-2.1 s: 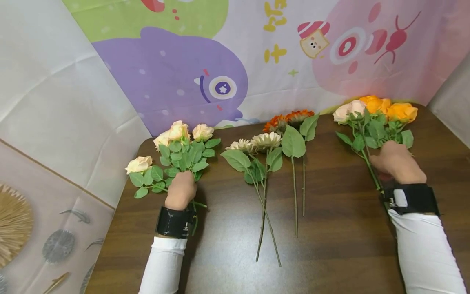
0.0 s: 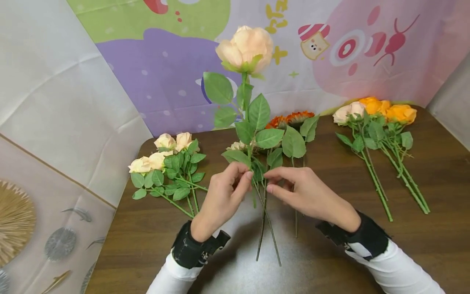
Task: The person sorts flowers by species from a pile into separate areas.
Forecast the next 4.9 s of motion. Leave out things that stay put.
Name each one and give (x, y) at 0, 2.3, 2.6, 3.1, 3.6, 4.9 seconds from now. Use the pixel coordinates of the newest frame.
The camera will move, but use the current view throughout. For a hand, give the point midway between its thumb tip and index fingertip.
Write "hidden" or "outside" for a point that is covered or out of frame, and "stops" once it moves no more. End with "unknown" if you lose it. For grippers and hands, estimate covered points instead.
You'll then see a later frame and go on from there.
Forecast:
peach rose: (246, 114) (363, 128) (359, 130) (355, 132) stops
peach rose: (180, 178) (180, 178) (180, 178) (179, 180) (179, 180) (241, 125)
left hand: (248, 174) (212, 187) (210, 186) (206, 184) (205, 185) (245, 170)
right hand: (262, 182) (364, 167) (361, 165) (359, 165) (356, 162) (260, 187)

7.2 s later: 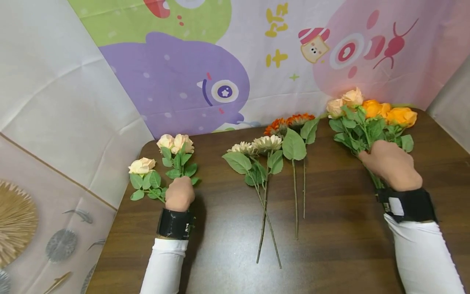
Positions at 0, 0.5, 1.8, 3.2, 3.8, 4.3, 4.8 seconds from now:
peach rose: (183, 169) (188, 155) (277, 109) (375, 128) stops
peach rose: (174, 164) (174, 164) (174, 164) (174, 164) (180, 164) (200, 128) (274, 129)
left hand: (188, 189) (190, 180) (256, 181) (192, 181) (192, 187) (211, 173) (261, 193)
right hand: (357, 160) (333, 158) (287, 173) (372, 171) (348, 160) (300, 164) (267, 185)

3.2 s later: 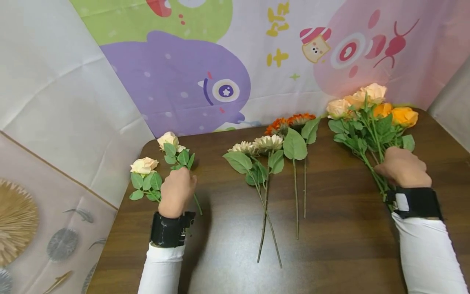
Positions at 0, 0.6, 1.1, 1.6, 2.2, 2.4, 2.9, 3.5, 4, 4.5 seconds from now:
peach rose: (181, 163) (181, 164) (201, 127) (276, 128) (374, 118) stops
peach rose: (154, 189) (154, 189) (154, 189) (154, 189) (154, 189) (154, 189) (152, 185) (169, 173) (201, 143) (261, 145)
left hand: (193, 181) (193, 186) (212, 172) (262, 192) (179, 182) (174, 190) (171, 198) (178, 192) (203, 172) (259, 184)
right hand: (374, 171) (349, 159) (301, 163) (268, 184) (369, 152) (371, 157) (369, 161) (365, 155) (308, 157) (259, 196)

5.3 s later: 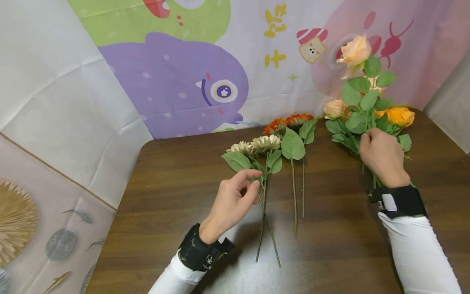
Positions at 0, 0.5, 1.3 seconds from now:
peach rose: (364, 102) (360, 123) hidden
right hand: (357, 141) (359, 158) unknown

